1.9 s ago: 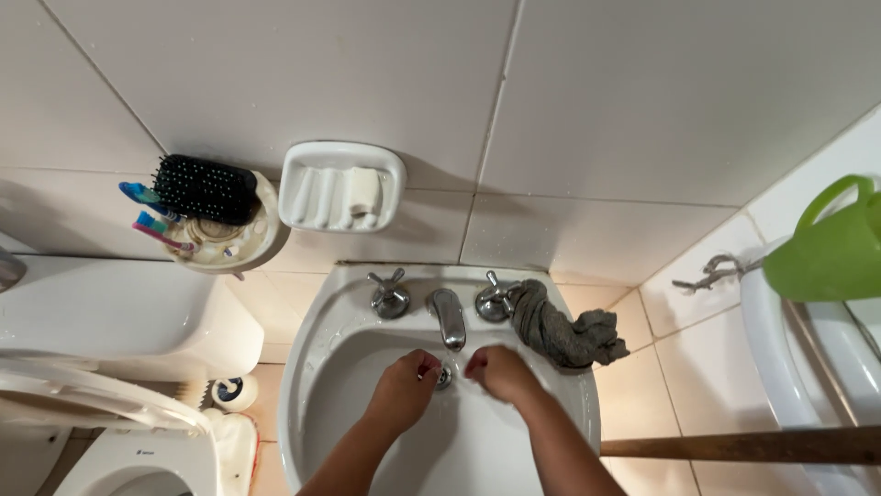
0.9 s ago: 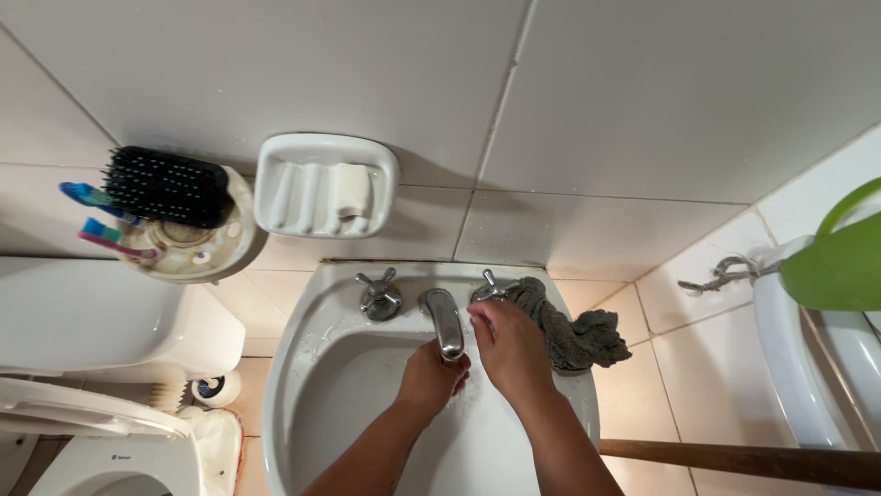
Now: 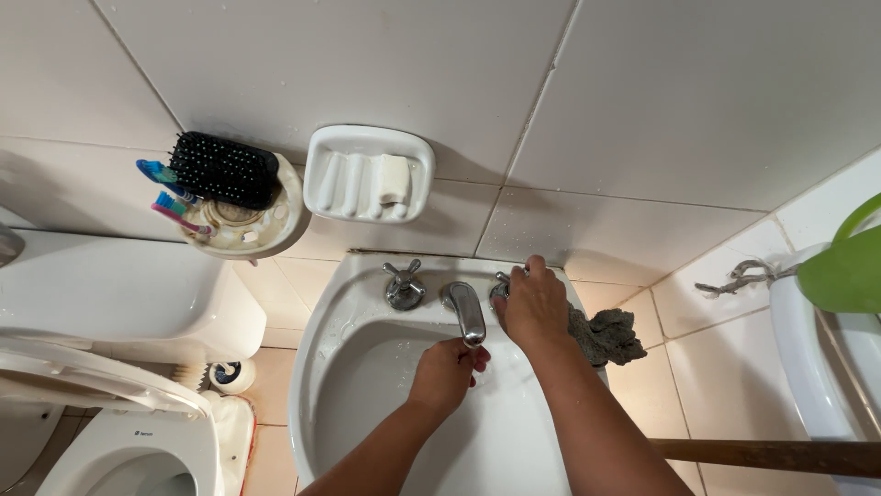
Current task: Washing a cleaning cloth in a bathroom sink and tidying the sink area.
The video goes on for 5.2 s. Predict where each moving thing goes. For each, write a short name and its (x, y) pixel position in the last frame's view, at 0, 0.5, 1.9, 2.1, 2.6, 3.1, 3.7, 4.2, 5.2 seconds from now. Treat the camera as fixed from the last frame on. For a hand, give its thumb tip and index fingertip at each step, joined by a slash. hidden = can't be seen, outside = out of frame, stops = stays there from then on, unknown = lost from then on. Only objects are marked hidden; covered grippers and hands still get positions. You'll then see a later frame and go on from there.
wooden-handled broom with purple head: (764, 455) (764, 455) (764, 455) (764, 455) (764, 455) (814, 409) outside hidden outside
left hand: (462, 361)/(484, 366) (463, 357)/(476, 354) (445, 370)/(465, 361) (459, 390)/(473, 365) (632, 378)/(615, 319) outside outside unknown
right hand: (495, 298)/(517, 283) (506, 297)/(530, 291) (504, 346)/(517, 316) (506, 373)/(511, 342) (599, 421)/(589, 381) outside/(546, 472) outside outside outside

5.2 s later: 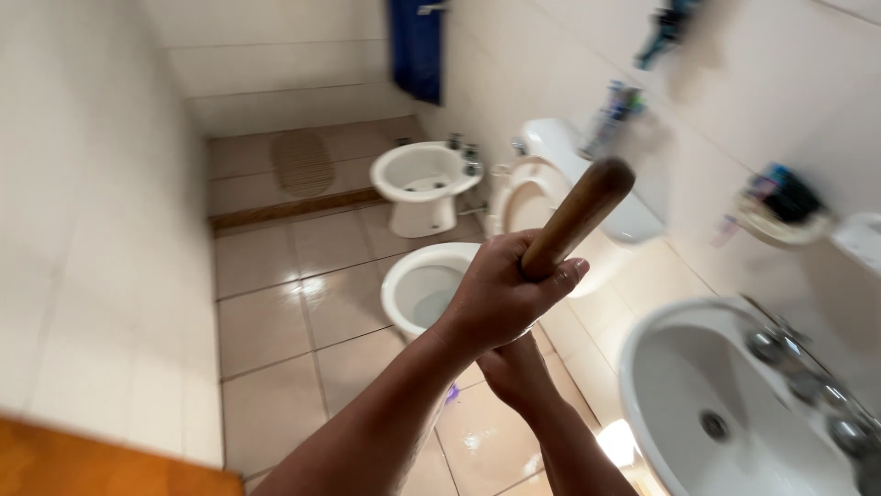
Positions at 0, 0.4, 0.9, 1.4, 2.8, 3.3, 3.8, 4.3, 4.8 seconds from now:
grey cleaning cloth: outside outside outside outside outside outside outside outside (779, 413)
wooden-handled broom with purple head: (530, 269) (773, 331) outside outside hidden hidden hidden hidden hidden
left hand: (573, 266)/(546, 289) outside outside outside outside outside outside (711, 317)/(720, 311) (597, 249)/(594, 237)
right hand: (478, 332)/(485, 321) (632, 412)/(655, 427) outside outside unknown

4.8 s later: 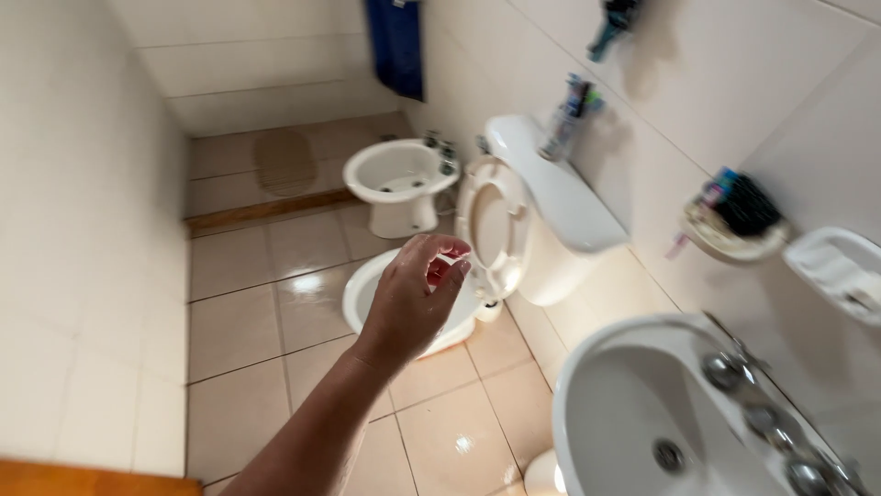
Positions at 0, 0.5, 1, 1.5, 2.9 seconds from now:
grey cleaning cloth: (708, 449) (571, 346) (329, 394) (205, 485) (241, 475)
left hand: (461, 268)/(463, 253) (228, 324)/(231, 305) outside outside outside

